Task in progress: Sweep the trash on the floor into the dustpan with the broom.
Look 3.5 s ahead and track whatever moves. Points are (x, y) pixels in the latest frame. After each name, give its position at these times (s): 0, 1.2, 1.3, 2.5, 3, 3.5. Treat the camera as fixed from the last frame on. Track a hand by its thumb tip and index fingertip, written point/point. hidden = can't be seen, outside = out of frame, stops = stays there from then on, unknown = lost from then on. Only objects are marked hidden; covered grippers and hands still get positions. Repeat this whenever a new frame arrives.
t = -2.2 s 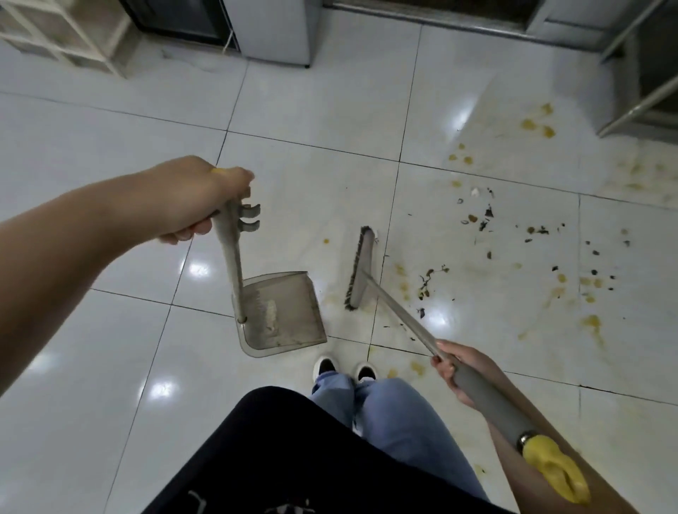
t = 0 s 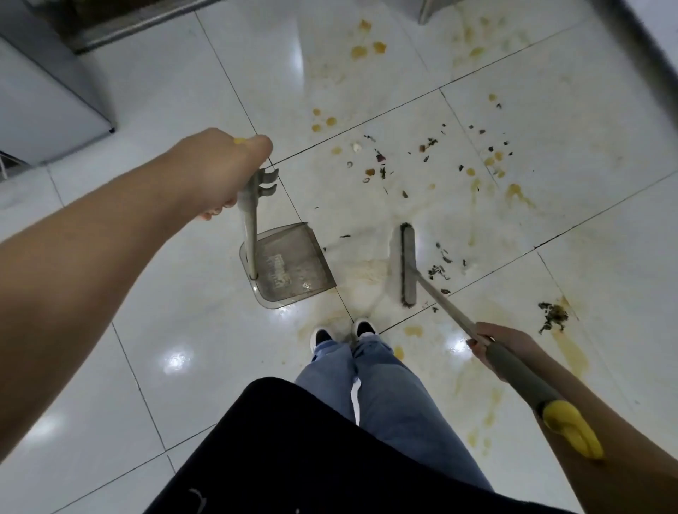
grey broom with yellow handle end: (458, 316) (419, 255) (419, 251) hidden (369, 163) (423, 177)
translucent grey long-handled dustpan: (284, 263) (220, 223) (217, 225) (302, 137) (303, 132) (305, 126)
left hand: (263, 146)/(245, 184) (229, 131)/(202, 173) (243, 131)/(205, 179) (315, 86)/(286, 136) unknown
right hand: (473, 325)/(469, 321) (429, 254)/(425, 260) (427, 252)/(424, 258) unknown

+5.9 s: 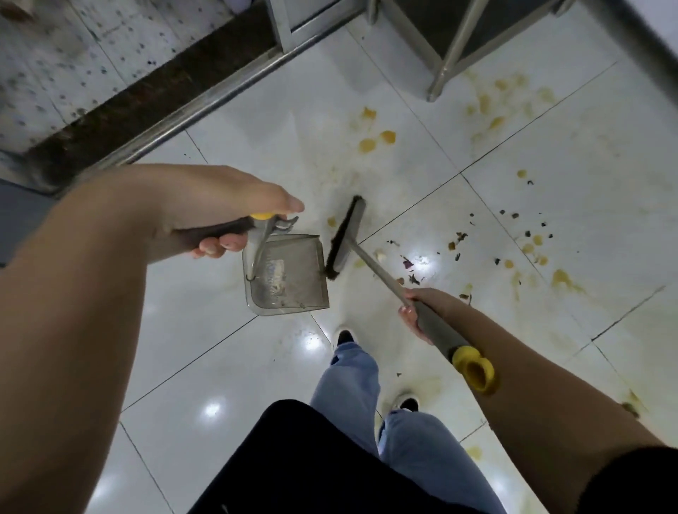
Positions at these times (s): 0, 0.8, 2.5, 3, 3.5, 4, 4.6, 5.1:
grey broom with yellow handle end: (398, 289) (542, 366) (633, 333) (648, 364) (663, 396) outside outside outside
translucent grey long-handled dustpan: (282, 271) (374, 285) hidden (625, 314) (647, 275) outside outside outside
dark food scraps: (434, 260) (471, 286) (552, 355) (552, 355) (522, 342) (505, 328) stops
left hand: (294, 210)/(268, 233) (453, 227)/(395, 238) unknown
right hand: (400, 291)/(405, 302) (542, 372)/(545, 382) (629, 333)/(639, 343) unknown

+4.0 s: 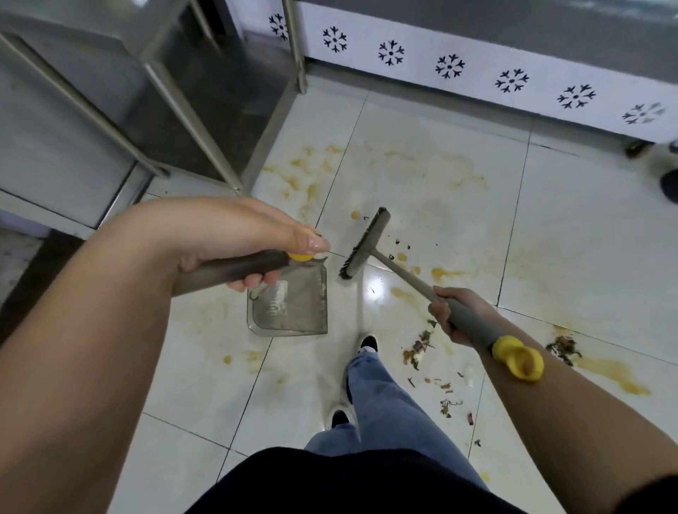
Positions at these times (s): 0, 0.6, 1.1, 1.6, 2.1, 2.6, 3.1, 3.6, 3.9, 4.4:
grey broom with yellow handle end: (426, 290) (404, 224) (459, 295) (370, 243) (462, 287) (465, 261) (505, 304) (506, 372) (450, 413) (458, 493)
translucent grey long-handled dustpan: (286, 298) (303, 166) (295, 156) (275, 156) (277, 157) (305, 176) (346, 198) (308, 287) (262, 365) (295, 389)
left hand: (327, 252)/(331, 249) (376, 130)/(360, 160) (357, 106)/(350, 148) (346, 113)/(333, 146) (352, 125)/(328, 137) (384, 137)/(362, 150) (425, 170)/(398, 189) (403, 248)/(371, 257) (339, 345)/(338, 315) (380, 444)/(369, 387)
right hand: (430, 290)/(429, 302) (406, 223)/(405, 228) (466, 302)/(460, 307) (371, 245)/(369, 251) (464, 288)/(462, 295) (470, 254)/(463, 263) (522, 303)/(508, 304) (518, 365)/(505, 375) (459, 414)/(450, 427) (462, 490)/(464, 502)

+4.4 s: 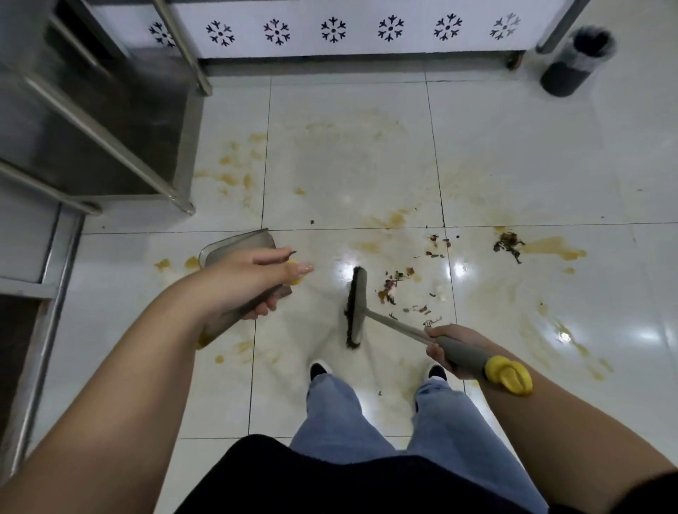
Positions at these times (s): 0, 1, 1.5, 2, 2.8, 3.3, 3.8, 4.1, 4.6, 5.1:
grey broom with yellow handle end: (422, 336) (614, 302) (571, 480) (545, 499) outside (656, 487) outside outside outside outside
translucent grey long-handled dustpan: (233, 249) (463, 325) outside outside outside outside outside outside outside outside
dark food scraps: (403, 286) (486, 256) (478, 260) stops
left hand: (311, 261)/(301, 244) (552, 353)/(503, 325) outside outside outside outside outside outside outside outside
right hand: (425, 333)/(427, 340) (623, 297)/(613, 297) (571, 476)/(590, 499) (542, 494)/(548, 498) outside (653, 477)/outside outside outside (677, 452)/outside outside

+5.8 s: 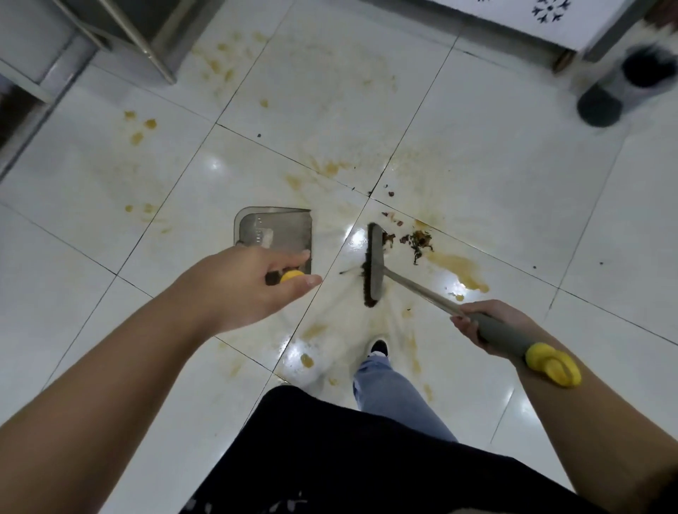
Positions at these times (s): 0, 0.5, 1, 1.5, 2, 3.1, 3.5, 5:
grey broom with yellow handle end: (447, 305) (391, 299) (456, 287) (446, 254) (373, 148) (426, 216) (459, 209) (446, 253)
translucent grey long-handled dustpan: (272, 237) (279, 231) (277, 216) (268, 219) (218, 101) (260, 59) (305, 79) (320, 115)
dark food scraps: (397, 243) (402, 235) (414, 238) (407, 242) stops
left hand: (317, 274)/(317, 249) (328, 268)/(320, 246) (320, 243)/(313, 227) (191, 128)/(209, 160) outside/(155, 24) outside/(289, 43) (368, 27)/(320, 54) (392, 68)/(347, 94)
right hand: (453, 307)/(451, 317) (393, 305)/(389, 313) (464, 291)/(459, 303) (448, 255)/(444, 263) (379, 149)/(371, 151) (435, 226)/(421, 224) (464, 216)/(457, 219) (444, 267)/(449, 265)

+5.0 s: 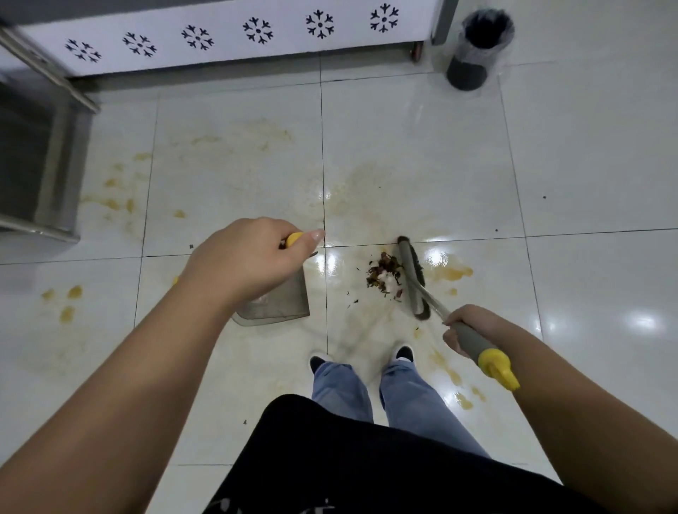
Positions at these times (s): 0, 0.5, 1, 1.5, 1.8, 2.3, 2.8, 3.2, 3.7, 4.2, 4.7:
grey broom with yellow handle end: (443, 313) (468, 325) (393, 335) (404, 320) (375, 333) (401, 326) (402, 328) (430, 346) (502, 329) (505, 307) (576, 263)
translucent grey long-handled dustpan: (273, 300) (250, 304) (236, 316) (232, 318) (228, 324) (221, 313) (227, 309) (233, 311) (263, 324) (317, 310) (377, 270)
left hand: (319, 224)/(286, 259) (290, 221)/(262, 260) (260, 234)/(244, 262) (256, 235)/(243, 263) (260, 244)/(255, 277) (217, 228)/(211, 270) (241, 219)/(222, 261) (261, 229)/(237, 267) (308, 275)/(292, 288) (394, 309)/(362, 287) (444, 228)/(390, 253)
right hand: (448, 326)/(453, 325) (474, 344)/(480, 346) (399, 338)/(402, 348) (408, 328)/(410, 330) (379, 337)/(379, 341) (406, 325)/(407, 337) (410, 342)/(411, 346) (441, 358)/(434, 354) (507, 336)/(512, 349) (510, 308)/(515, 315) (575, 276)/(579, 270)

